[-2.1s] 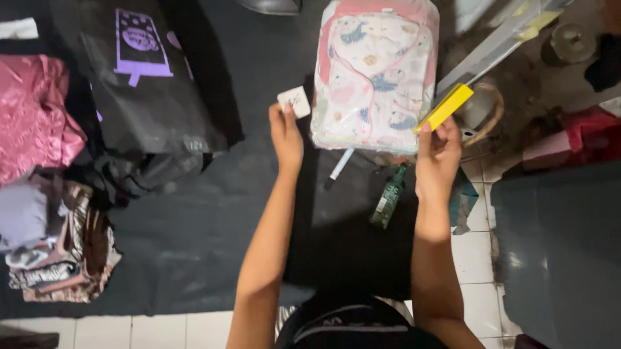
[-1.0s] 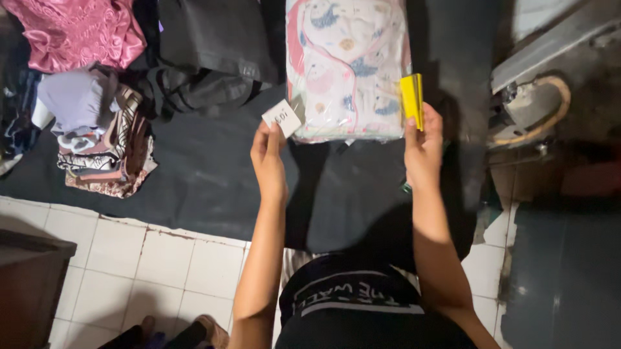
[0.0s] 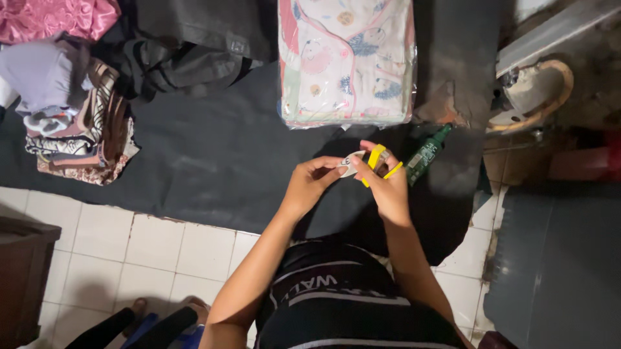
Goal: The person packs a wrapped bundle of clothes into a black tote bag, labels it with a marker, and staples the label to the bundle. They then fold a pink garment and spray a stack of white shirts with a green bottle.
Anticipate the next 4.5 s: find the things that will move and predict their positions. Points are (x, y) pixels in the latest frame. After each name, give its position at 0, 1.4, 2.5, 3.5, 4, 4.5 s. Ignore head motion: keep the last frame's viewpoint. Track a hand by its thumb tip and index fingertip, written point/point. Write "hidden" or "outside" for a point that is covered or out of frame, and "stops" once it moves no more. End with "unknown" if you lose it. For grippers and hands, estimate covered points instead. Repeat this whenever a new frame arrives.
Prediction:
small white paper label: (351, 164) (349, 144) (354, 140) stops
yellow stapler: (379, 165) (378, 145) (384, 155) (374, 162) (373, 161) (387, 169)
left hand: (341, 171)/(344, 163) (337, 136)/(344, 136) (343, 135)/(346, 138) stops
right hand: (356, 162)/(360, 148) (355, 138)/(357, 136) (363, 147)/(367, 139) (369, 166)/(368, 140) (362, 163)/(365, 142) (390, 158)/(386, 156)

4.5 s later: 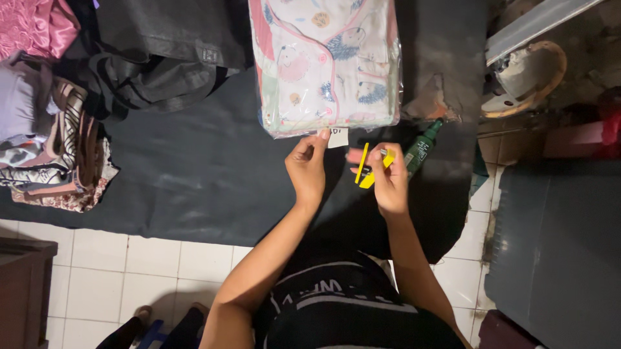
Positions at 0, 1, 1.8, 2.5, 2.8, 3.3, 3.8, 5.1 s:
small white paper label: (336, 138) (335, 136) (333, 135) (330, 137) (332, 137) (333, 135) (333, 135) (327, 127)
yellow stapler: (373, 167) (337, 155) (336, 153) (335, 160) (331, 159) (328, 155) (327, 154) (414, 115)
left hand: (325, 136)/(328, 139) (328, 136)/(331, 138) (329, 136)/(328, 137) (322, 142)/(320, 134) (322, 140)/(323, 137) (321, 143)/(320, 138) (322, 144)/(319, 137) (338, 154)/(328, 146)
right hand: (375, 155)/(371, 153) (338, 157)/(340, 134) (337, 151)/(338, 136) (334, 164)/(336, 142) (332, 162)/(333, 138) (327, 154)/(327, 138) (327, 154)/(327, 137) (399, 122)/(417, 99)

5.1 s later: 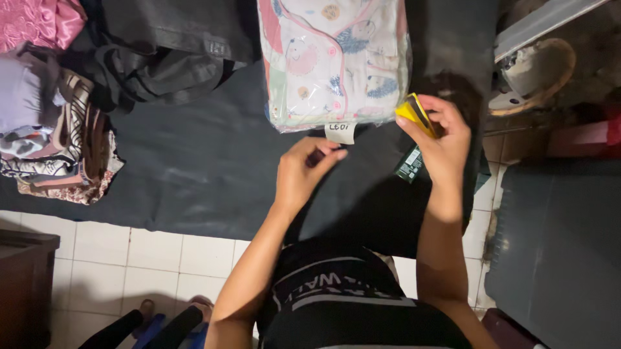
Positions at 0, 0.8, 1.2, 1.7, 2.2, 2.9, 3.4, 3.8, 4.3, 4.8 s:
plastic-wrapped bundle of pink and white clothes: (335, 48) (335, 48) (335, 48) (335, 48) (317, 20) (253, 125) (247, 130) (220, 88) stops
small white paper label: (340, 133) (340, 133) (340, 133) (340, 133) (340, 133) (284, 212) (267, 192) (257, 179) stops
yellow stapler: (415, 115) (408, 88) stops
white marker with black cap: hidden hidden hidden hidden hidden hidden (335, 124) (370, 98) outside hidden
left hand: (338, 154)/(328, 146) (331, 146)/(301, 90) (324, 133)/(309, 82) (329, 139)/(315, 82) (239, 59)/(260, 43) (192, 175)/(206, 154) (318, 189)/(312, 151) (349, 163)/(332, 122) (500, 67)/outside outside
right hand: (400, 121)/(418, 98) (404, 97)/(452, 58) (328, 123)/(361, 62) (331, 128)/(352, 71) (364, 45)/(383, 5) (306, 152)/(311, 112) (349, 130)/(333, 113) (382, 114)/(387, 95) outside unknown

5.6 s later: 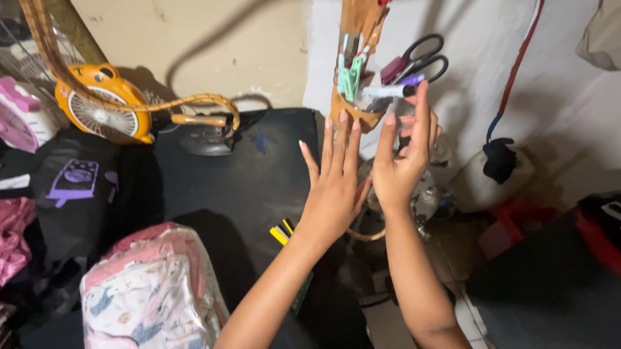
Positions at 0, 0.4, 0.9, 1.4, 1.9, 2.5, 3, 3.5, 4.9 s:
black tote bag with purple print: (78, 199) (78, 199) (78, 199) (22, 202) outside outside (65, 193) (82, 191) (103, 202)
left hand: (372, 179)/(352, 123) (317, 257)/(294, 210) (151, 328)/(102, 316) (125, 320)/(88, 289) (99, 269)/(13, 247) (97, 242)/(95, 216) (117, 240)/(93, 220) outside/(24, 188) (98, 258)/(100, 233)
right hand: (387, 117)/(421, 84) (329, 209)/(325, 201) (195, 257)/(191, 238) (133, 215)/(140, 202) (118, 176)/(85, 163) (127, 237)/(123, 193) (175, 188)/(167, 152) (236, 161)/(218, 141) (191, 251)/(181, 245)

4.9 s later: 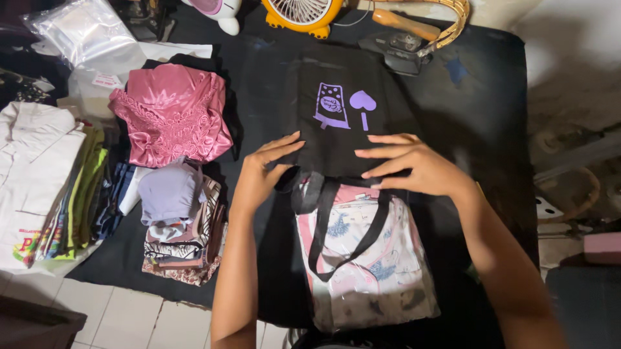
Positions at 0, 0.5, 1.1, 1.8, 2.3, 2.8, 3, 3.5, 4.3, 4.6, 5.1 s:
black tote bag with purple print: (347, 116) (351, 121) (351, 117) (356, 125) (356, 125) (356, 125) (356, 125) (347, 97) (347, 91) (348, 91) (350, 99)
left hand: (292, 167)/(300, 143) (317, 172)/(312, 157) (320, 127)/(328, 123) (291, 174)/(283, 160) (328, 234)/(307, 208) (291, 219)/(287, 206) (303, 186)/(302, 180) (298, 163)/(292, 137) (306, 146)/(296, 115) (322, 142)/(308, 101) (304, 165)/(293, 142)
right hand: (385, 186)/(374, 177) (408, 117)/(400, 110) (389, 198)/(365, 145) (459, 185)/(470, 177) (421, 231)/(419, 213) (441, 213)/(446, 203) (409, 194)/(404, 179) (395, 153)/(387, 135) (394, 166)/(397, 165) (438, 163)/(419, 153) (415, 189)/(415, 181)

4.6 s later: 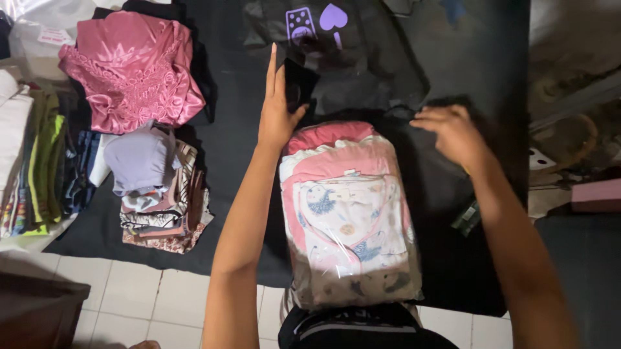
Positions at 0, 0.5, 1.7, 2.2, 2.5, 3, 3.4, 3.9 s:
plastic-wrapped bundle of pink and white clothes: (349, 215) (349, 215) (349, 215) (349, 215) (349, 215) (346, 211) (340, 163) (333, 164)
black tote bag with purple print: (335, 48) (337, 58) (288, 78) (311, 82) (309, 94) (312, 92) (299, 82) (272, 81)
left hand: (306, 108)/(288, 61) (288, 135)/(273, 110) (269, 184)/(271, 160) (270, 181)/(270, 146) (272, 204)/(258, 190) (281, 190)/(263, 171) (279, 183)/(263, 167) (254, 159)/(227, 135)
right hand: (435, 131)/(415, 119) (408, 159)/(409, 151) (419, 143)/(403, 139) (420, 103)/(423, 102) (417, 179)/(428, 159) (367, 265)/(376, 211) (360, 201)/(365, 152) (354, 233)/(342, 226)

